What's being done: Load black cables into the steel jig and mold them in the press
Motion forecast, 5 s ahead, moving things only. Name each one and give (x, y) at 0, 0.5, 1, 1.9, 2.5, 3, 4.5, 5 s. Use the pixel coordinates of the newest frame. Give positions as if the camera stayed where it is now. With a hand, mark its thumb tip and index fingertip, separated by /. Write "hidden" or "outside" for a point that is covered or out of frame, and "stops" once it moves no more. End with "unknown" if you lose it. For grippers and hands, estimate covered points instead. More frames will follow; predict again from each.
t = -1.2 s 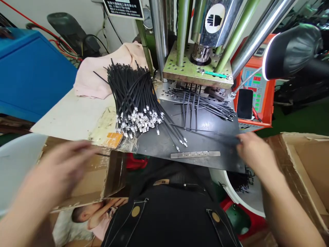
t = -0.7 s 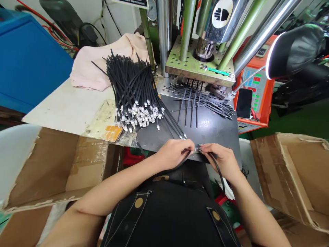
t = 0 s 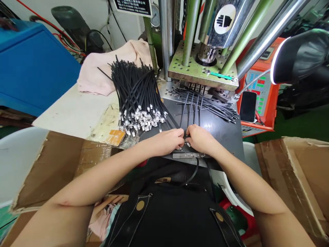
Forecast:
black cable with metal plug: (167, 123) (168, 147) (165, 169) (178, 166) stops
black cable with metal plug: (174, 122) (195, 146) (228, 182) (207, 169) stops
small bunch of black cables: (159, 104) (159, 104) (159, 104) (159, 104) (159, 105) (167, 106) (182, 136) (182, 136)
steel jig with molded cables: (195, 89) (195, 89) (195, 89) (195, 89) (195, 89) (195, 89) (198, 81) (213, 108)
left hand: (179, 145)/(179, 146) (133, 163)/(154, 155) (180, 151)/(183, 157) (166, 131)/(165, 132) (150, 117)/(160, 113) (154, 119)/(160, 120) unknown

